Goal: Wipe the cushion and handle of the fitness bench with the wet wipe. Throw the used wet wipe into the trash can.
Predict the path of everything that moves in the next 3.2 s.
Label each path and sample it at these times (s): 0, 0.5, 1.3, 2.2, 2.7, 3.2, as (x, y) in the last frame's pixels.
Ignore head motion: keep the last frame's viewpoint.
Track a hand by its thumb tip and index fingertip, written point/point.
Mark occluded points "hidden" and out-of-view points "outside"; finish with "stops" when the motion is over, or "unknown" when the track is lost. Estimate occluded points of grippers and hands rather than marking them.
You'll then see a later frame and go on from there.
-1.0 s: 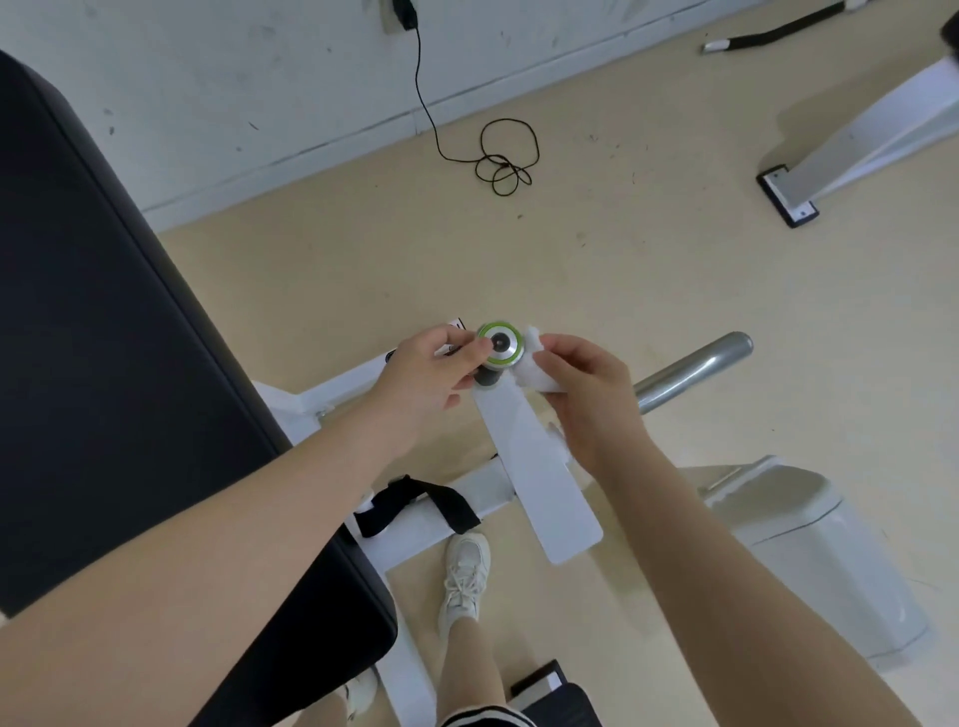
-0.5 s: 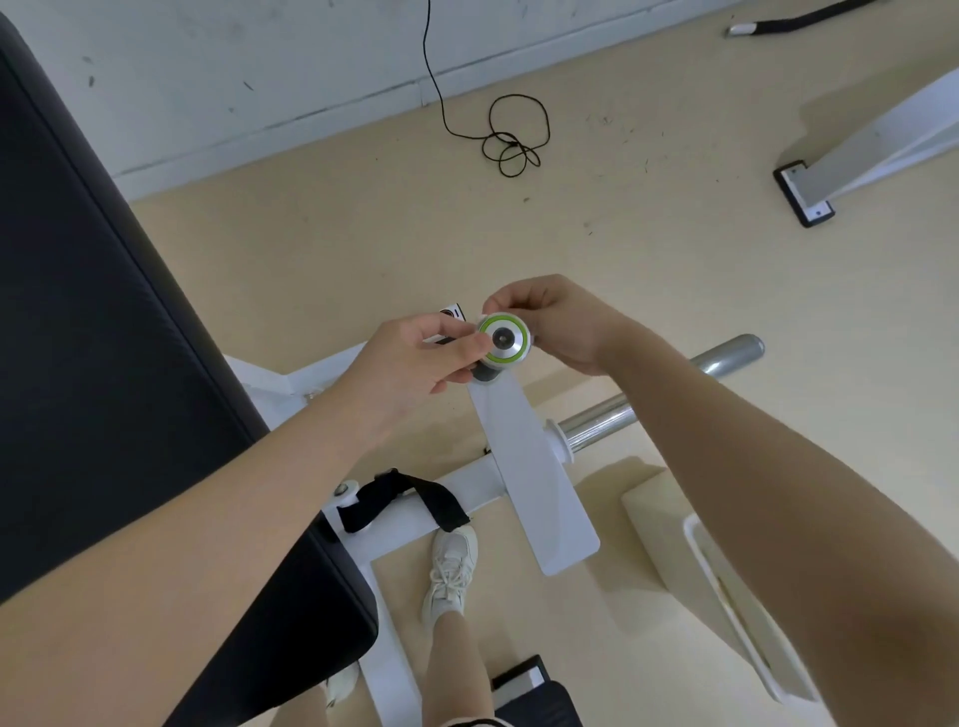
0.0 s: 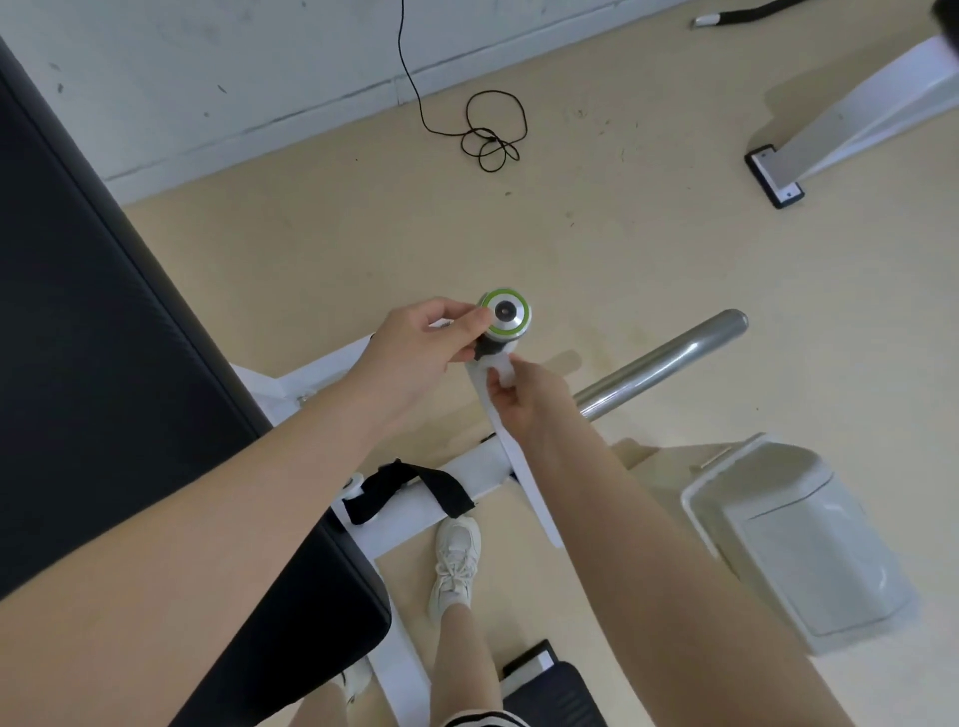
white wet wipe: (501, 369) (505, 269) (500, 377) outside (904, 660) (812, 588)
left hand: (492, 309)/(496, 318) (426, 301)/(455, 308) (449, 304)/(492, 306) (625, 704)/outside (915, 631)/(924, 646) (768, 545)/(793, 531)
right hand: (502, 363)/(500, 357) (514, 260)/(499, 257) (501, 374)/(498, 366) (672, 708)/(646, 692) (914, 681)/(921, 661) (823, 607)/(816, 599)

